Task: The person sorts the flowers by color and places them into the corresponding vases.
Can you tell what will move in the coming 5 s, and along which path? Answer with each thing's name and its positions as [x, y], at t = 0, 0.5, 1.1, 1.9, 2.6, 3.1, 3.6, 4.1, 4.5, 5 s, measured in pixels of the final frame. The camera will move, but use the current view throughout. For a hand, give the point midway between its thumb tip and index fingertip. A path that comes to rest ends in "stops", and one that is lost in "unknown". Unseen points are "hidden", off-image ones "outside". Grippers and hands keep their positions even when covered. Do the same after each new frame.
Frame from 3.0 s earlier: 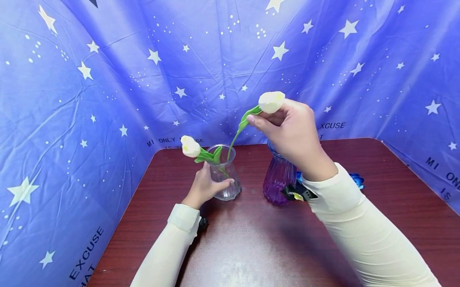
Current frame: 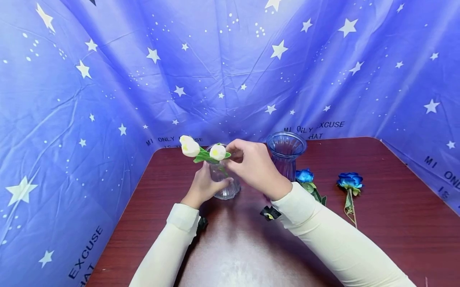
blue rose: [307, 184] [307, 184] [307, 184] [307, 184] [307, 184] [316, 186] [324, 183] [325, 179] [330, 170] [335, 164]
left hand: [230, 170] [227, 174] [236, 204] [275, 176] [288, 167] [287, 166] unknown
right hand: [229, 158] [235, 161] [257, 169] [302, 172] [320, 188] [322, 200] [325, 207] [327, 202] [330, 193] [333, 187]

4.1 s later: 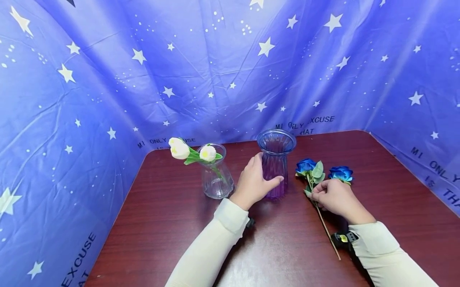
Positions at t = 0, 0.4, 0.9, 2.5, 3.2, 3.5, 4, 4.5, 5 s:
blue rose: [310, 176] [315, 168] [318, 163] [332, 117] [338, 95] [341, 87] [344, 70] [346, 55] [345, 47]
right hand: [318, 197] [321, 188] [323, 182] [331, 139] [335, 118] [336, 112] [333, 97] [333, 85] [330, 77]

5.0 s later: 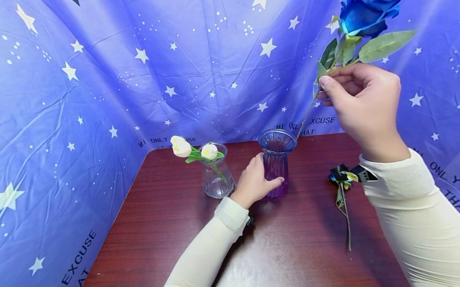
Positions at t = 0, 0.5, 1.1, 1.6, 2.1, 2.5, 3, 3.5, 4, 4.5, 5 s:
blue rose: [347, 46] [322, 63] [293, 86] [278, 103] [269, 118] [267, 123] [266, 125] [267, 125] [271, 127] [272, 134] [272, 135]
right hand: [331, 77] [312, 89] [290, 109] [282, 123] [276, 136] [274, 139] [274, 141] [278, 136] [285, 135] [291, 135] [319, 134]

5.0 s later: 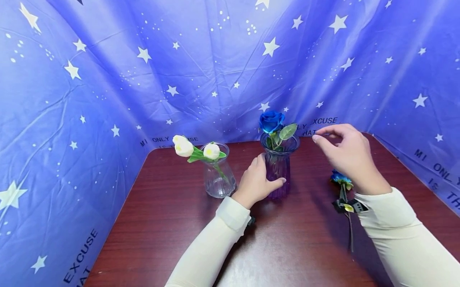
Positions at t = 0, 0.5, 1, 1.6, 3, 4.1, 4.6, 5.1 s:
blue rose: [343, 187] [343, 187] [343, 187] [343, 187] [346, 187] [346, 187] [345, 185] [350, 179]
right hand: [321, 135] [344, 145] [350, 160] [354, 176] [350, 194] [350, 197] [349, 195] [352, 188]

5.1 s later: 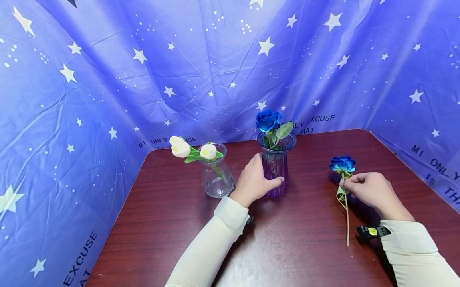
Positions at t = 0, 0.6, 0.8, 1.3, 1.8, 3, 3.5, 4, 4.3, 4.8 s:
blue rose: [343, 176] [347, 169] [347, 167] [351, 154] [368, 132] [399, 89] [401, 73] [389, 69] [372, 75] [347, 88]
right hand: [350, 185] [353, 179] [354, 176] [357, 164] [366, 143] [385, 99] [387, 84] [376, 80] [360, 85] [337, 97]

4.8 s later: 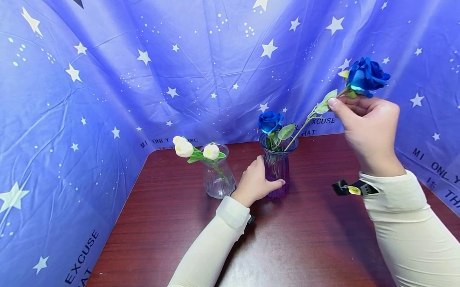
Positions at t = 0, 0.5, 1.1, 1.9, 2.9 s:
blue rose: [349, 91] [328, 107] [312, 124] [293, 135] [291, 138]
right hand: [339, 99] [322, 112] [308, 129] [301, 140] [302, 140]

